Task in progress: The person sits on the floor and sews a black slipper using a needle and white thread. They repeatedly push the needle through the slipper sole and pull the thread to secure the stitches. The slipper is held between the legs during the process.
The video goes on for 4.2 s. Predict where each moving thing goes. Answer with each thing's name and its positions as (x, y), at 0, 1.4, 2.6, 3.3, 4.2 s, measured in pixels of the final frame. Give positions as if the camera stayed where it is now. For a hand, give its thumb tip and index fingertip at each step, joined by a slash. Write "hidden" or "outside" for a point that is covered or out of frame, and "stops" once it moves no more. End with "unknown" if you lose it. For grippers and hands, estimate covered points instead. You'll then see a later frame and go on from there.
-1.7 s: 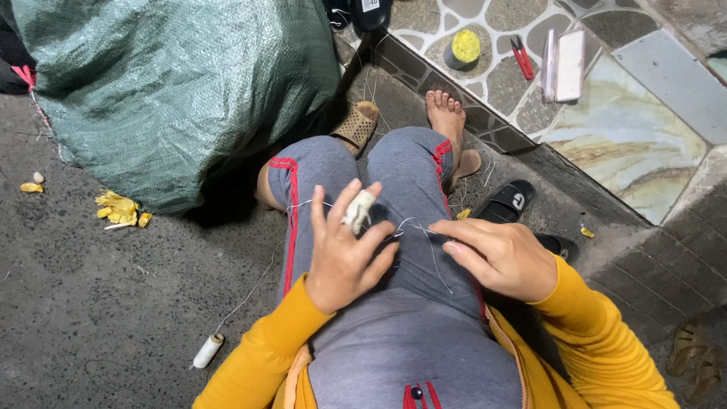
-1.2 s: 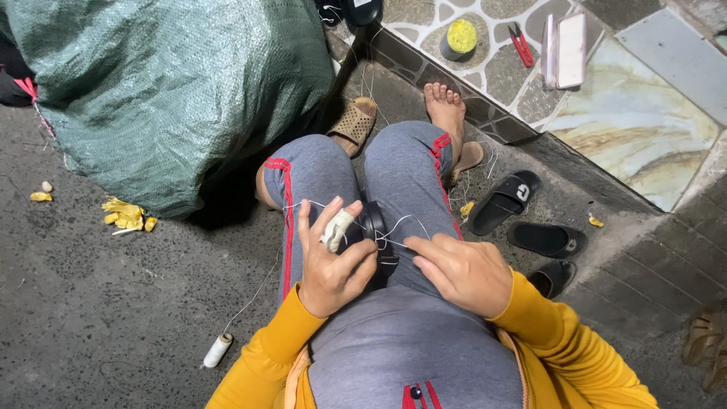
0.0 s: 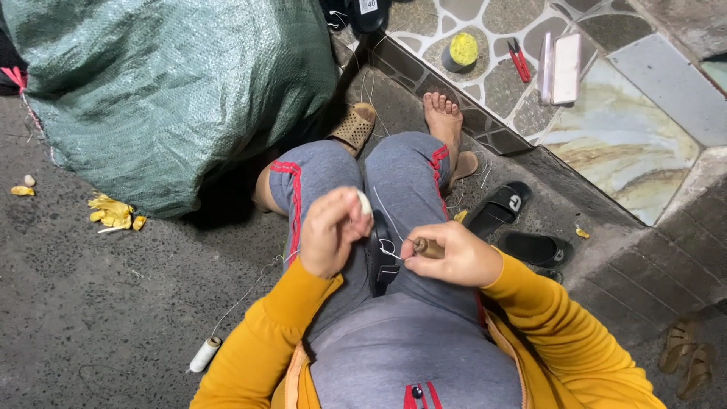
black slipper: (381, 252) (368, 242) (382, 248) hidden (383, 253)
wooden-handled sewing awl: (424, 247) (382, 233) (437, 219) (435, 232) (436, 234)
white thread: (389, 248) (356, 228) (398, 231) (404, 230) (407, 227)
left hand: (350, 189)/(352, 213) (381, 257)/(361, 200) (366, 237)/(364, 234) (398, 242)/(394, 228) (397, 236)/(394, 229)
right hand: (408, 262)/(406, 258) (391, 237)/(377, 229) (462, 235)/(429, 229) (449, 245)/(427, 229) (440, 243)/(426, 228)

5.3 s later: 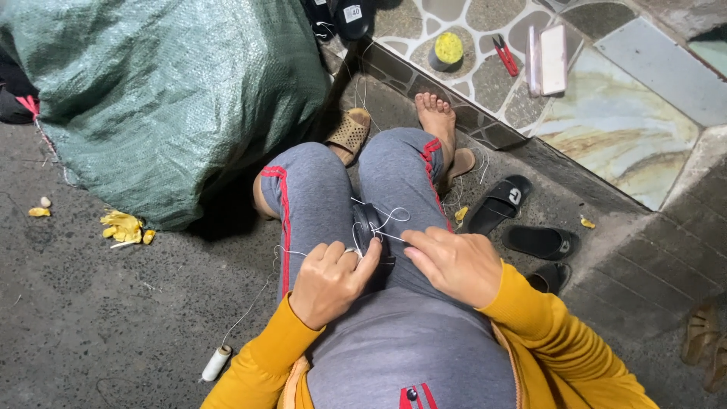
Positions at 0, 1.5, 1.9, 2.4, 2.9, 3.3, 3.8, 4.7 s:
wooden-handled sewing awl: (398, 239) (376, 202) (406, 179) (384, 215) (403, 217) (387, 228) (399, 210) (378, 217)
white thread: (384, 225) (343, 184) (352, 209) (313, 206) (309, 206) (321, 207) (365, 219) (360, 221)
left hand: (366, 260)/(376, 246) (290, 77)/(304, 101) (248, 183)/(275, 129) (342, 285)/(349, 203) (354, 273)/(358, 216) (369, 294)/(371, 228) (352, 231)/(343, 194) (381, 248)/(359, 207)
right hand: (409, 251)/(400, 235) (364, 216)/(364, 211) (377, 185)/(377, 173) (371, 208)/(372, 207) (383, 209)/(386, 206) (361, 240)/(358, 227) (397, 221)/(376, 191) (398, 214)/(371, 216)

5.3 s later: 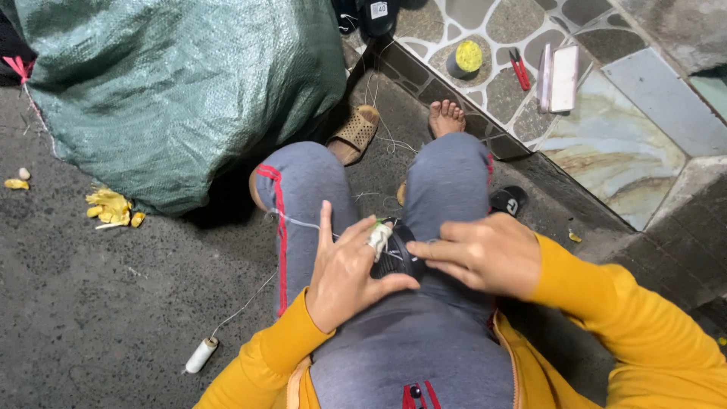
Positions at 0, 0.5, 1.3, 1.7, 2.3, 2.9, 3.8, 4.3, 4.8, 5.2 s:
black slipper: (398, 252) (392, 226) (387, 230) stops
wooden-handled sewing awl: (425, 247) (421, 268) (422, 264) (457, 258) (444, 280) (416, 283) (434, 272) (436, 291) (449, 287) (445, 282)
white thread: (392, 254) (380, 266) (379, 263) (415, 253) (413, 252) (398, 266) (398, 275) (401, 275) (407, 279) (398, 279)
left hand: (418, 287)/(388, 232) (399, 284)/(375, 245) (371, 266)/(370, 256) (378, 265)/(364, 272) (399, 278)/(380, 291) (379, 293)/(365, 303) (365, 291)/(363, 294) (366, 274)/(370, 273) (355, 256)/(370, 268) (350, 243)/(362, 260)
right hand: (430, 262)/(412, 251) (422, 272)/(402, 264) (420, 268)/(393, 261) (478, 278)/(441, 264) (445, 289)/(428, 272) (423, 292)/(409, 280) (421, 276)/(416, 264) (434, 299)/(428, 286) (446, 295)/(435, 281) (426, 328)/(412, 322)

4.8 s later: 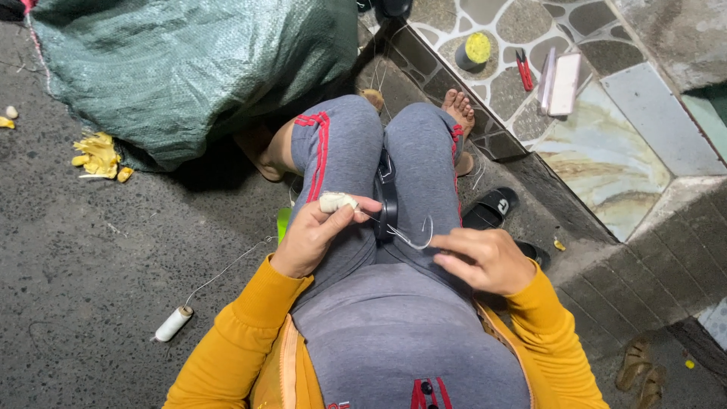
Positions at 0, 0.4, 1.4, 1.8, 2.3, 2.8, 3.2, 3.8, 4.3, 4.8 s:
wooden-handled sewing awl: (441, 250) (437, 244) (429, 230) (429, 221) (407, 229) (411, 227) (416, 235) (422, 245) (416, 245) (409, 245)
white thread: (400, 235) (391, 235) (384, 230) (395, 226) (381, 231) (382, 221) (401, 234) (398, 235) (415, 227) (402, 232)
left hand: (351, 204)/(364, 219) (347, 193)/(357, 213) (390, 244)/(381, 186) (405, 239)/(390, 183) (366, 239)/(350, 249) (368, 220)/(350, 235) (381, 244)/(368, 226) (398, 238)/(386, 204) (396, 227)/(387, 201) (383, 215)/(388, 196)
right hand: (437, 258)/(427, 243) (414, 287)/(400, 280) (423, 235)/(394, 222) (430, 229)/(400, 218) (416, 236)/(398, 223) (422, 231)/(408, 221) (456, 242)/(432, 222) (411, 246)/(404, 243) (455, 255)/(440, 234) (419, 256)/(410, 243)

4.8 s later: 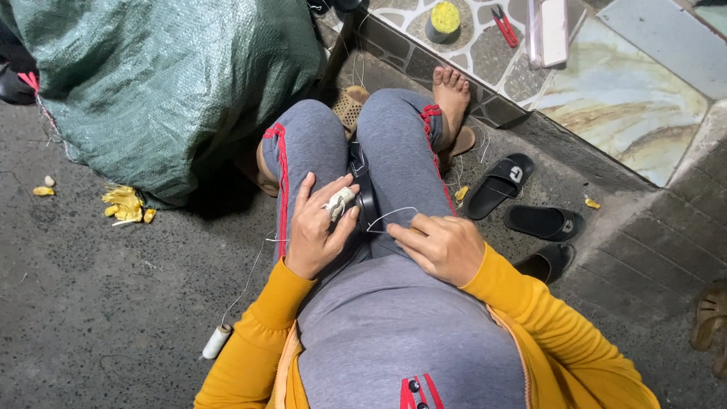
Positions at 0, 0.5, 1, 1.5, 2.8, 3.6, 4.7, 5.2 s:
wooden-handled sewing awl: (389, 233) (578, 212) hidden hidden (400, 207) (400, 217) (423, 232) (390, 234)
white thread: (378, 222) (368, 231) (368, 239) (373, 230) (378, 224) (375, 234) (392, 225) (373, 234)
left hand: (356, 209)/(358, 189) (351, 229)/(346, 213) (343, 227)/(343, 218) (319, 216)/(313, 231) (380, 220)/(356, 171) (348, 226)/(346, 232) (372, 243)/(360, 250) (349, 249)/(336, 261)
right hand: (400, 242)/(389, 231) (585, 189)/(576, 179) (396, 273)/(383, 267) (461, 224)/(452, 196) (396, 218)/(373, 207) (395, 228)/(373, 218) (424, 234)/(414, 220) (400, 239)/(393, 230)

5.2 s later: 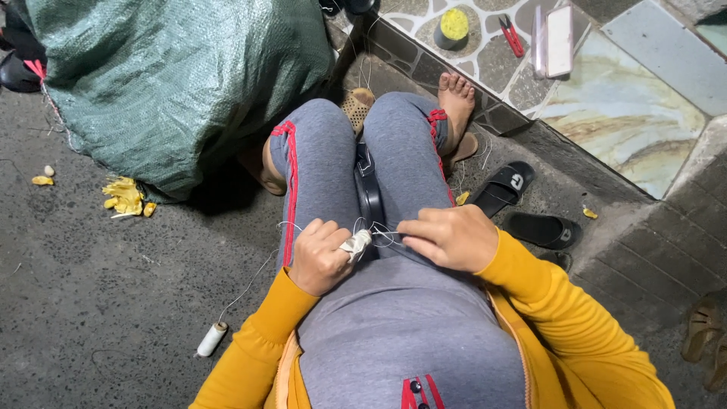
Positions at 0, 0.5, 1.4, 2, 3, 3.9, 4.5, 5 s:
wooden-handled sewing awl: (398, 233) (431, 219) (399, 210) (411, 216) (396, 224) (405, 238) (391, 229) (444, 215)
white thread: (381, 233) (387, 232) (340, 185) (386, 211) (361, 222) (385, 220) (378, 225) (381, 227)
left hand: (356, 247)/(342, 258) (344, 249)/(338, 254) (285, 59)/(290, 79) (376, 237)/(365, 174) (348, 227)/(349, 227) (348, 213)/(326, 231) (351, 248)/(337, 259) (334, 254)/(336, 253)
right hand: (407, 238)/(400, 229) (417, 230)/(417, 205) (381, 217)/(377, 205) (409, 220)/(376, 213) (392, 236)/(373, 222) (423, 248)/(401, 234) (404, 240)/(391, 229) (438, 226)/(437, 197)

